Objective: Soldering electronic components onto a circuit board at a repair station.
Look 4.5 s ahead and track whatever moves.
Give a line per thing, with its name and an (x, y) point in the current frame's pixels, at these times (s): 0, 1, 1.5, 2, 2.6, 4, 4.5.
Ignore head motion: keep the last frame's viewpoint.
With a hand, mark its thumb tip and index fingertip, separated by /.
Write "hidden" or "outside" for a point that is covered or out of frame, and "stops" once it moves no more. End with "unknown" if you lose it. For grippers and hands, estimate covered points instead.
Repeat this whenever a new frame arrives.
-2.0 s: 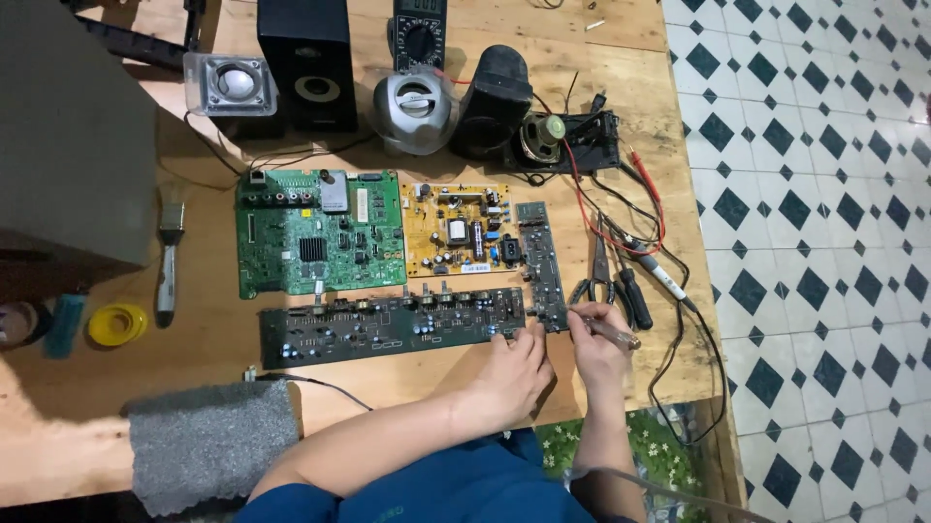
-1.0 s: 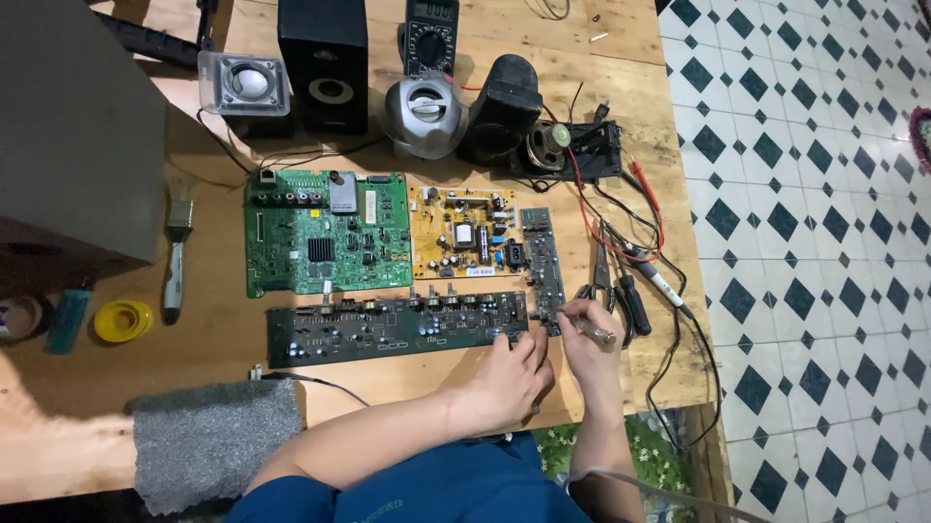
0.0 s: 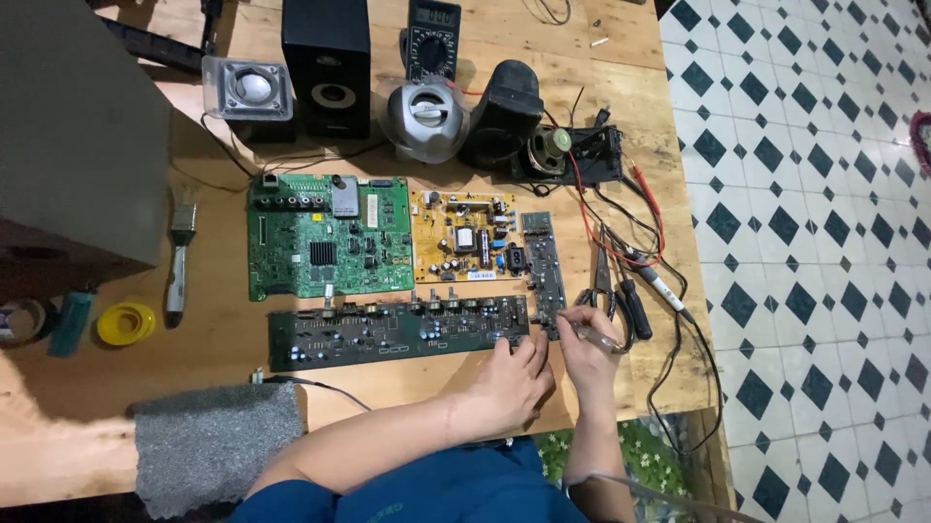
slim clear-handled screwdriver: (594, 336) (586, 311) (591, 306) (587, 311) (590, 310) (601, 283) (600, 301)
right hand: (562, 316)/(564, 319) (558, 300)/(559, 300) (560, 294)/(562, 296) (559, 295)/(559, 296) (562, 296)/(563, 297) (575, 281)/(582, 281) (573, 295)/(577, 294)

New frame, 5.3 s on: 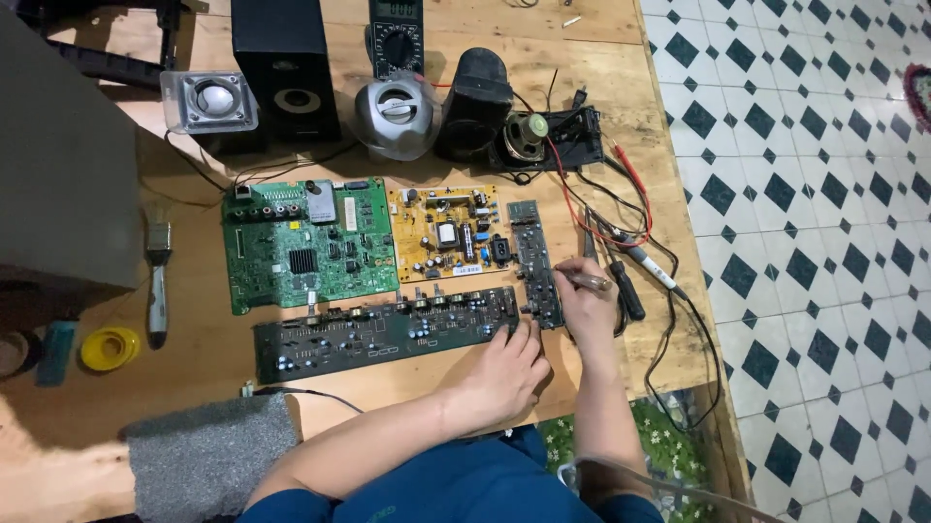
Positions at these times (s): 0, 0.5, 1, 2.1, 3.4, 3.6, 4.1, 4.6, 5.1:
slim clear-handled screwdriver: (585, 280) (585, 276) (594, 254) (584, 266) (587, 316) (590, 312) (603, 287) (552, 294) (549, 294)
right hand: (561, 271)/(562, 271) (556, 270)/(558, 270) (560, 250)/(567, 251) (552, 263)/(557, 265) (551, 307)/(554, 307) (553, 307)/(558, 305) (586, 297)/(578, 297) (545, 303)/(553, 299) (540, 303)/(549, 299)

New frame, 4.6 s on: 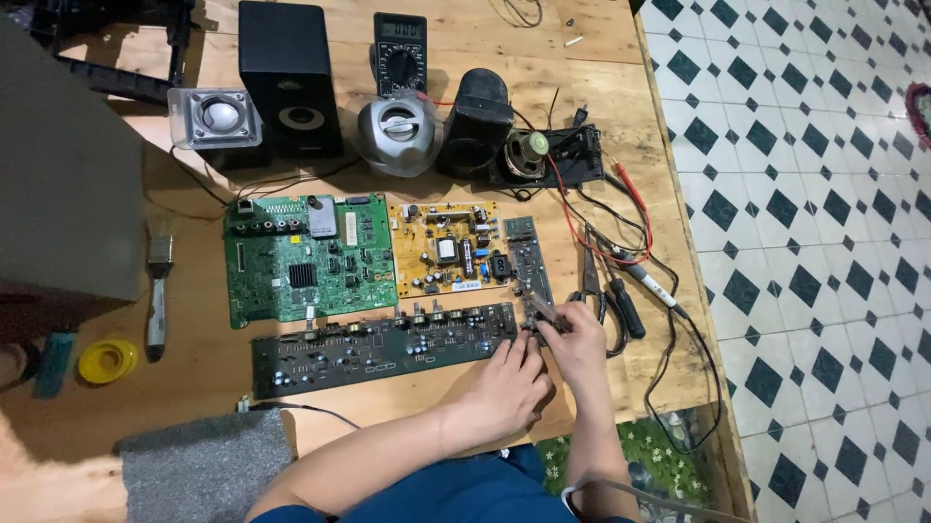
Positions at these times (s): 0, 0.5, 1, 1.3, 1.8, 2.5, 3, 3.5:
slim clear-handled screwdriver: (548, 312) (546, 312) (550, 313) (552, 312) (550, 309) (565, 308) (588, 290) (588, 296)
right hand: (541, 321)/(549, 317) (537, 321)/(545, 318) (543, 321)/(551, 319) (545, 319)/(548, 320) (541, 318)/(546, 320) (555, 315)/(556, 314) (559, 276)/(563, 276) (551, 279)/(557, 280)

